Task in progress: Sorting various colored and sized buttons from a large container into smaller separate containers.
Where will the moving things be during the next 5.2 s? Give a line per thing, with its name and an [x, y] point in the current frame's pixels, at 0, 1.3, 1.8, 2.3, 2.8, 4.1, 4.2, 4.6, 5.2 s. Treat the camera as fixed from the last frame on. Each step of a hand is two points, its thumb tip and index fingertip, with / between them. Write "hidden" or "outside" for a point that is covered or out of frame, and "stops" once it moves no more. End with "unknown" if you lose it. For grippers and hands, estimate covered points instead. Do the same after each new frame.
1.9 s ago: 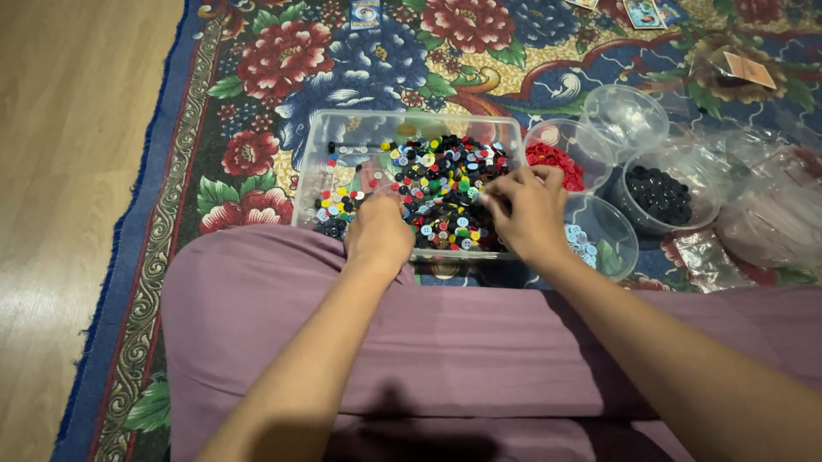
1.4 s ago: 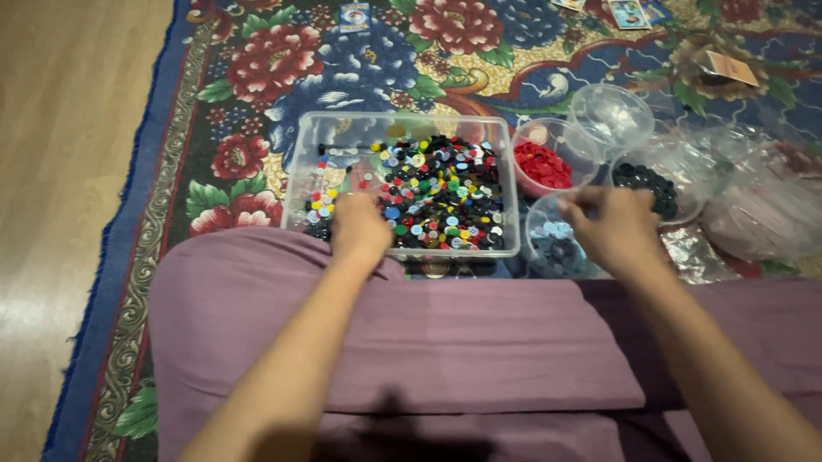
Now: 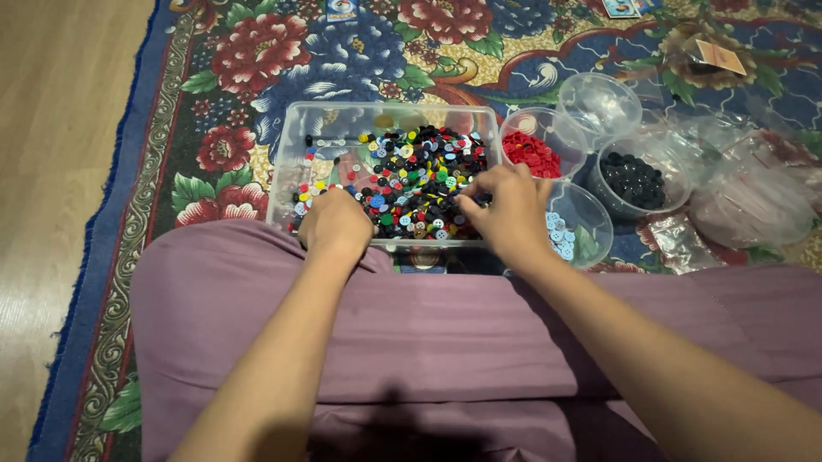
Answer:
left hand: [353, 218]/[348, 220] [426, 232]/[429, 226] [437, 225]/[438, 228] [441, 187]/[448, 187] [562, 223]/[579, 219] [419, 229]/[418, 226] [418, 230]/[417, 226] [421, 234]/[423, 221] [394, 189]/[393, 175]
right hand: [462, 201]/[465, 199] [480, 189]/[479, 187] [506, 201]/[500, 188] [468, 219]/[464, 209] [587, 207]/[591, 205] [498, 204]/[492, 211] [500, 204]/[493, 207] [530, 184]/[554, 183] [456, 233]/[446, 243]

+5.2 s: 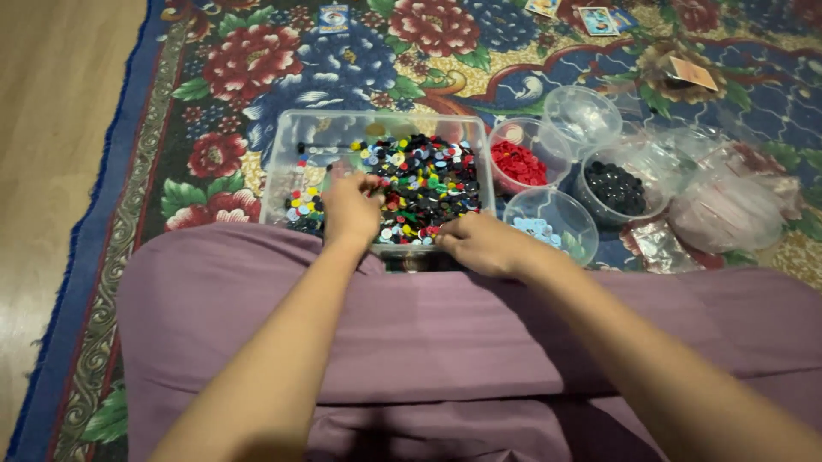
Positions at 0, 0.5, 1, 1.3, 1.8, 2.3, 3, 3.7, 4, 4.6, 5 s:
left hand: [382, 199]/[380, 185] [382, 238]/[385, 228] [391, 232]/[392, 235] [396, 234]/[394, 239] [384, 214]/[386, 226] [399, 226]/[401, 218] [484, 197]/[480, 190] [377, 238]/[381, 235] [381, 243]/[384, 239] [466, 205]/[470, 197] [511, 228]/[534, 217]
right hand: [443, 240]/[432, 250] [427, 234]/[411, 232] [418, 244]/[415, 237] [423, 226]/[425, 230] [427, 230]/[424, 227] [418, 242]/[422, 237] [557, 199]/[556, 206] [456, 229]/[444, 222] [444, 245]/[435, 244] [473, 198]/[474, 192] [569, 211]/[570, 199]

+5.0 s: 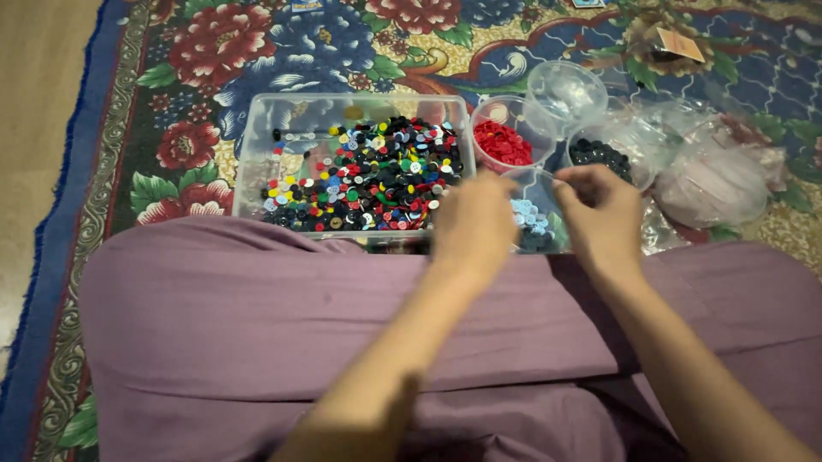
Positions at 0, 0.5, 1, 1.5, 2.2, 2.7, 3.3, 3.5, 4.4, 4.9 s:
left hand: [495, 207]/[519, 195] [410, 215]/[415, 211] [396, 199]/[400, 209] [448, 182]/[451, 177] [406, 181]/[411, 180] [421, 219]/[425, 211] [411, 209]/[413, 216] [404, 199]/[408, 207] stops
right hand: [555, 188]/[556, 175] [469, 219]/[463, 218] [500, 198]/[509, 197] [456, 173]/[460, 170] [536, 180]/[540, 176] [487, 195]/[469, 188] [483, 191]/[472, 184] [461, 210]/[469, 202] [472, 192]/[458, 194] [455, 212]/[457, 208]

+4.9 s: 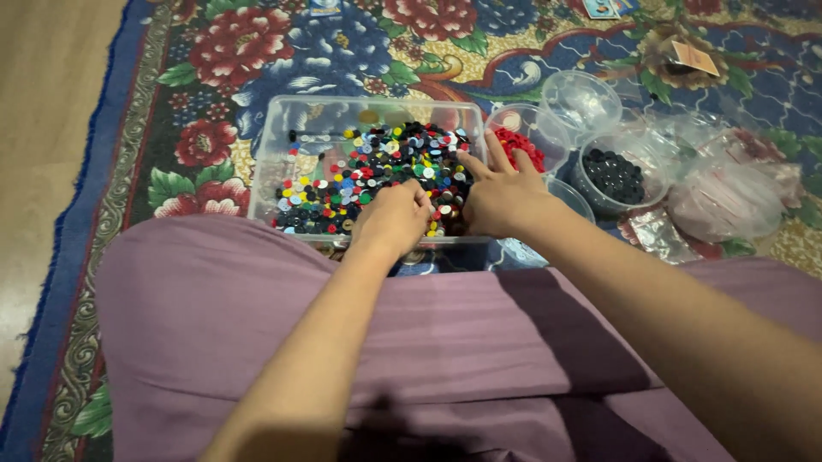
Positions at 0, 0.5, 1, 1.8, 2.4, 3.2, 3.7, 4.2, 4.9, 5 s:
left hand: [422, 210]/[423, 219] [430, 206]/[431, 209] [451, 177]/[448, 174] [410, 227]/[420, 224] [424, 231]/[425, 226] [427, 231]/[431, 232] [458, 193]/[460, 188] [509, 202]/[525, 196] [451, 217]/[453, 221] [441, 206]/[444, 210]
right hand: [469, 223]/[471, 219] [464, 203]/[467, 203] [462, 152]/[470, 173] [447, 231]/[443, 223] [443, 234]/[446, 228] [473, 193]/[477, 194] [561, 205]/[571, 222] [619, 214]/[616, 211] [477, 222]/[474, 204] [484, 216]/[477, 187]

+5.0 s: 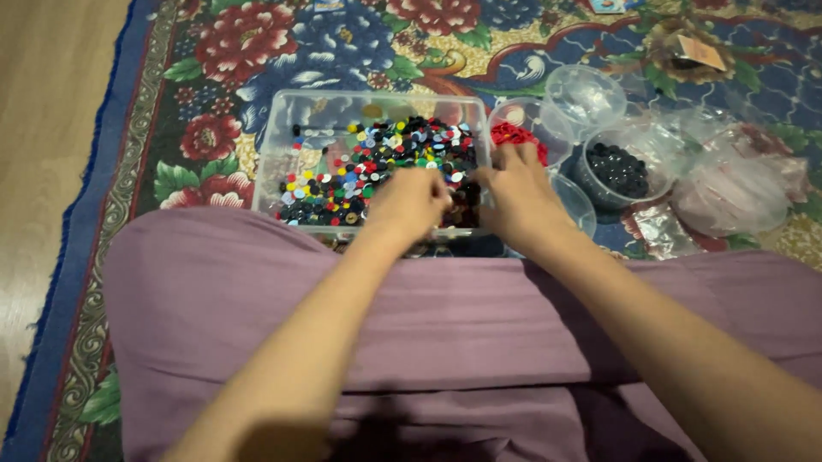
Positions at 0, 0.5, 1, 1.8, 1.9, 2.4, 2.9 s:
large clear tub of mixed buttons: [374, 163] [380, 167] [371, 169] [373, 168] [380, 168] [412, 187] [455, 203]
clear cup of red buttons: [530, 133] [530, 133] [530, 133] [530, 133] [530, 133] [545, 141] [589, 143]
clear cup of light blue buttons: [551, 214] [551, 214] [551, 214] [551, 214] [551, 214] [571, 215] [612, 220]
clear cup of black buttons: [624, 164] [624, 164] [624, 164] [624, 164] [624, 164] [629, 166] [673, 170]
left hand: [441, 203]/[444, 207] [307, 180]/[319, 180] [310, 181]/[326, 182] [318, 163]/[336, 157] [299, 155]/[314, 139] [317, 203]/[325, 193] [359, 197]/[374, 200]
right hand: [484, 212]/[477, 183] [438, 214]/[422, 202] [418, 218]/[446, 161] [436, 186]/[414, 169] [441, 164]/[450, 137] [456, 211]/[477, 165] [501, 228]/[525, 188]

